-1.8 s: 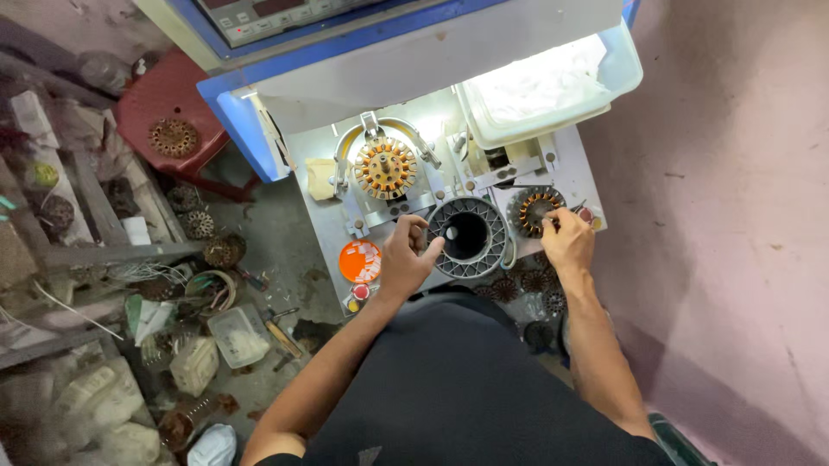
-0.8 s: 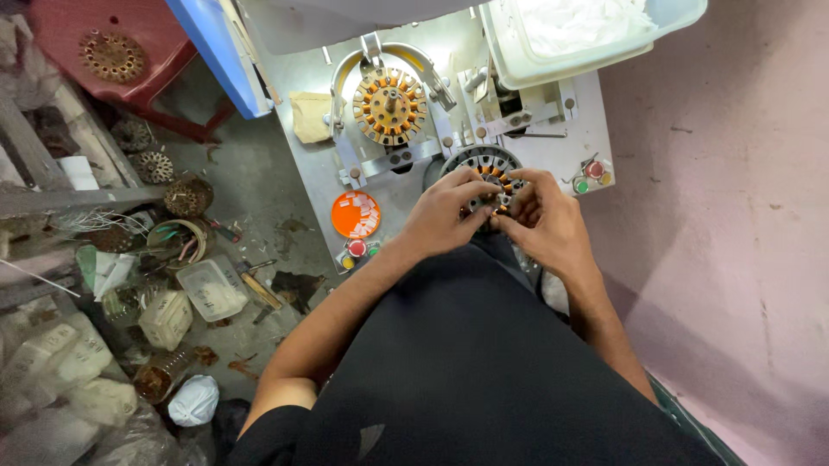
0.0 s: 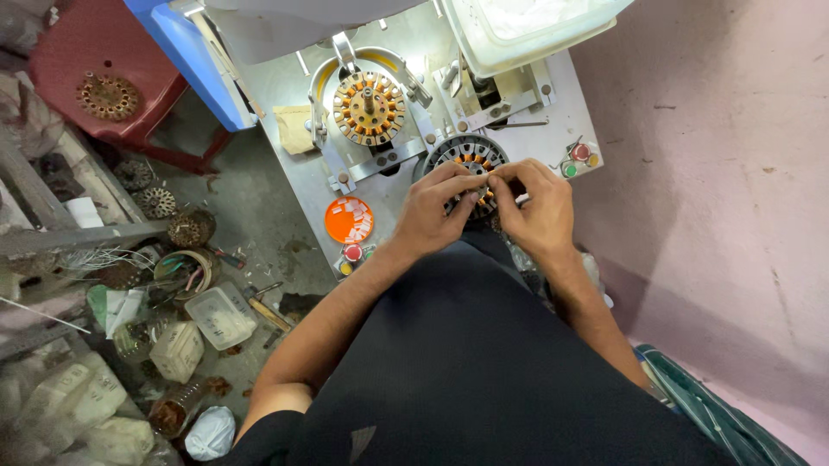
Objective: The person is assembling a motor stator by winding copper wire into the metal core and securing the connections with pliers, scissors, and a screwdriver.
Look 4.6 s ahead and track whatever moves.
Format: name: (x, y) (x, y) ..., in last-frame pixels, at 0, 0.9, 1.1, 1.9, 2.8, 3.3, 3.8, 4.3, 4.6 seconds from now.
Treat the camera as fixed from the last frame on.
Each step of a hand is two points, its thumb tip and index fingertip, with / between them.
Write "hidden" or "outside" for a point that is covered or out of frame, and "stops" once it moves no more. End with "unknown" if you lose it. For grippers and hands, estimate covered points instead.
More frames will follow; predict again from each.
left hand: (474, 192)/(485, 176) (473, 206)/(489, 166) (482, 205)/(479, 151) (481, 193)/(479, 186) (254, 223)/(246, 221) (460, 193)/(455, 156) (363, 230)/(360, 225) (410, 206)/(409, 205) (440, 200)/(447, 197)
right hand: (494, 178)/(499, 173) (498, 180)/(505, 178) (566, 160)/(566, 164) (569, 249)/(618, 153) (464, 236)/(476, 160) (456, 234)/(467, 169) (450, 220)/(449, 197) (442, 249)/(433, 244) (480, 211)/(489, 206)

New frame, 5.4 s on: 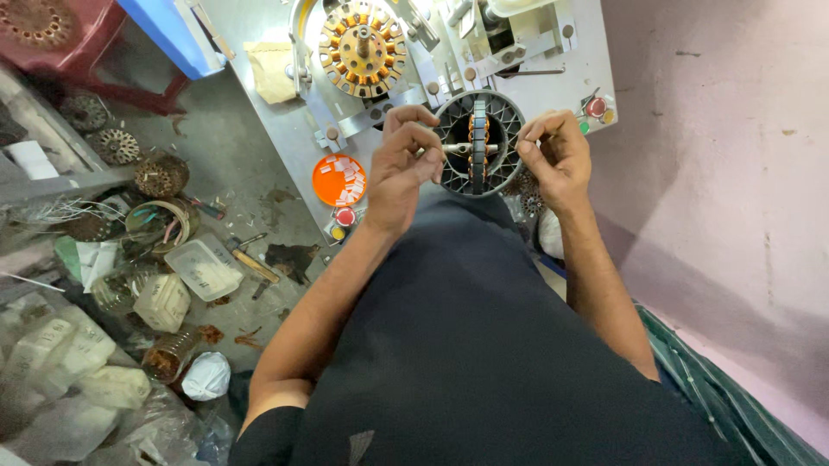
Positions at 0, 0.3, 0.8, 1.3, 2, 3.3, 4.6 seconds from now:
copper-wound stator with dark rim and steel shaft: (478, 146) (501, 155) (499, 126) (503, 121) (513, 116) (506, 122) (506, 120)
left hand: (440, 152)/(439, 151) (523, 128)/(508, 109) (515, 152)/(517, 141) (513, 146)/(506, 129) (514, 140)/(513, 121) stops
right hand: (519, 143)/(535, 135) (532, 143)/(537, 133) (571, 131)/(583, 122) (571, 121)/(587, 116) (531, 128)/(535, 115) (532, 137)/(534, 131) (530, 136)/(532, 130)

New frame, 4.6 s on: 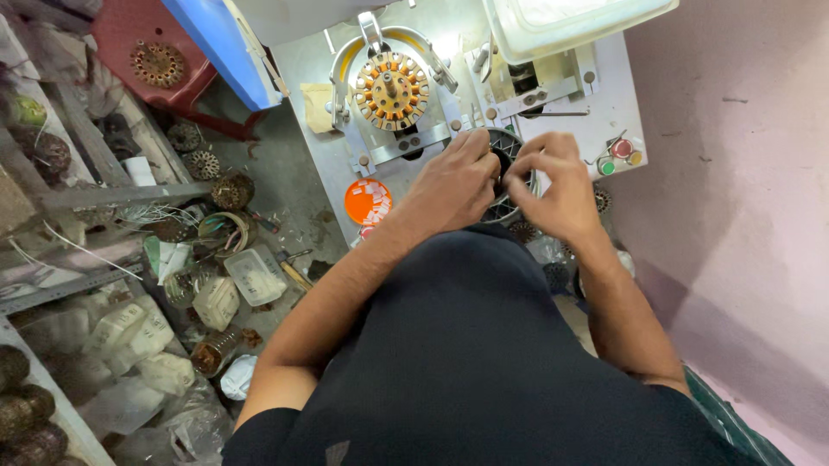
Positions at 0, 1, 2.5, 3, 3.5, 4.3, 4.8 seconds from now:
left hand: (490, 186)/(491, 174) (486, 176)/(491, 162) (451, 152)/(449, 151) (465, 178)/(466, 171) (466, 189)/(467, 181) (370, 262)/(369, 259) (445, 191)/(450, 186)
right hand: (510, 184)/(512, 178) (532, 172)/(537, 169) (506, 169)/(518, 160) (509, 183)/(528, 174) (477, 220)/(497, 168) (473, 214)/(493, 163) (460, 237)/(445, 234)

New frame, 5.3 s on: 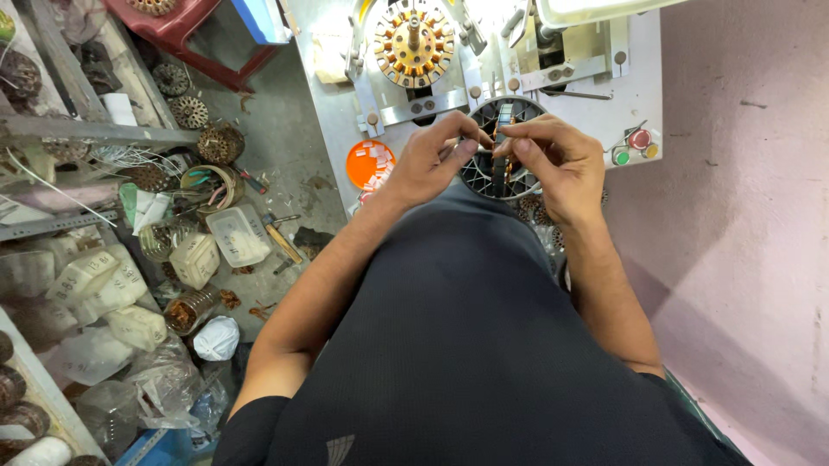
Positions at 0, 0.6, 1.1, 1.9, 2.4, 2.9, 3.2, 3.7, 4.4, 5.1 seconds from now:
left hand: (475, 143)/(479, 137) (465, 141)/(462, 138) (518, 125)/(514, 115) (511, 142)/(507, 127) (510, 142)/(510, 129) (508, 142)/(508, 135) (515, 146)/(511, 136) (510, 149)/(506, 140) (515, 145)/(508, 139) (518, 145)/(510, 137)
right hand: (514, 141)/(508, 129) (530, 136)/(520, 134) (571, 138)/(574, 131) (595, 129)/(607, 127) (528, 160)/(530, 132) (534, 149)/(538, 142) stops

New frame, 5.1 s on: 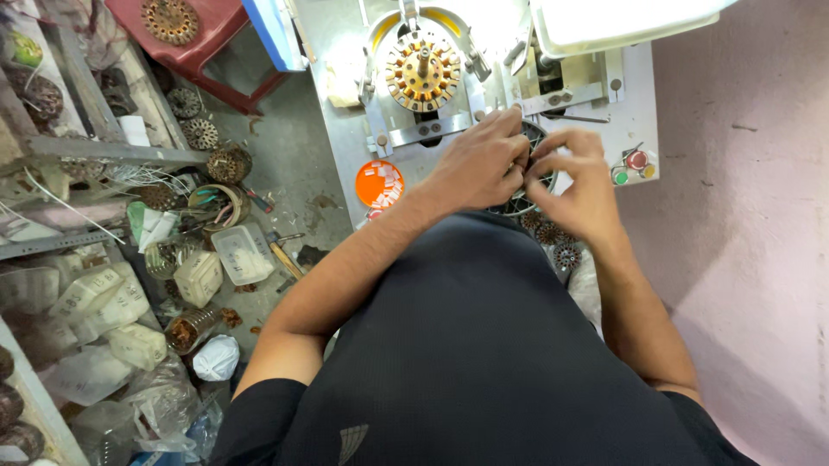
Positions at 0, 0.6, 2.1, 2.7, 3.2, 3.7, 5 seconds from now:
copper-wound stator with dark rim and steel shaft: (510, 163) (512, 164) (503, 175) (499, 172) (490, 171) (489, 161) (498, 184)
blue-handled scissors: (547, 180) (547, 180) (547, 180) (547, 180) (547, 180) (554, 147) (612, 239)
left hand: (518, 169)/(510, 162) (519, 169)/(512, 164) (523, 156)/(528, 146) (479, 151)/(476, 148) (484, 158)/(482, 155) (427, 140)/(415, 121) (525, 162)/(515, 159)
right hand: (535, 170)/(535, 166) (536, 173)/(538, 170) (540, 145)/(555, 133) (545, 162)/(554, 161) (550, 178)/(560, 172) (543, 168)/(561, 165) (619, 287)/(579, 266)

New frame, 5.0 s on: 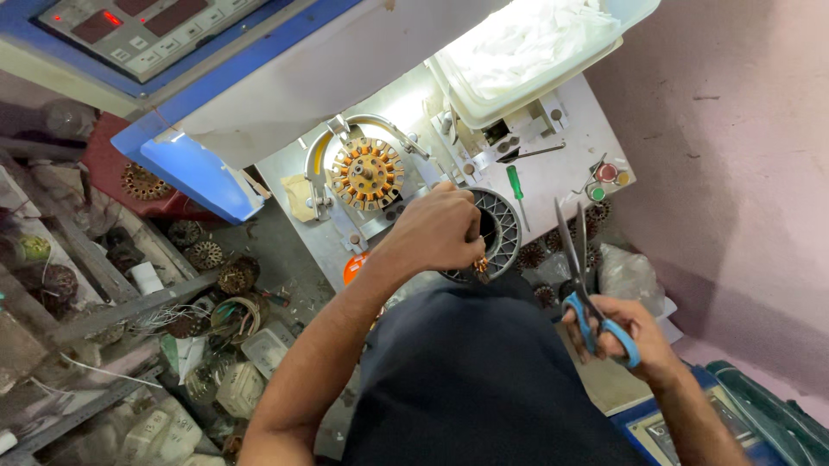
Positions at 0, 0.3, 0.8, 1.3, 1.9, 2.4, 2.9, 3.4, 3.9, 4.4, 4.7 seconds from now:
copper-wound stator with dark rim and steel shaft: (471, 249) (471, 249) (468, 245) (468, 248) (469, 247) (468, 249) (468, 242) (435, 258) stops
blue-handled scissors: (583, 295) (548, 335) (531, 321) (526, 318) (525, 312) (523, 312) (535, 295) (532, 207) (459, 252) stops
left hand: (474, 246)/(465, 244) (477, 242)/(473, 237) (478, 236)/(472, 229) (478, 233)/(472, 228) (483, 228)/(476, 227) (484, 228)/(481, 225) (485, 207)/(483, 210) (457, 246)/(452, 250) (444, 291)/(441, 290) (459, 297)/(452, 282) (460, 309)/(446, 247)
right hand: (604, 344)/(566, 320) (572, 377)/(555, 362) (551, 356)/(542, 350) (545, 353)/(538, 343) (548, 348)/(540, 341) (545, 345)/(540, 339) (554, 333)/(551, 319) (537, 228)/(546, 221) (463, 258)/(447, 257) (461, 288)/(462, 273) (469, 287)/(472, 276)

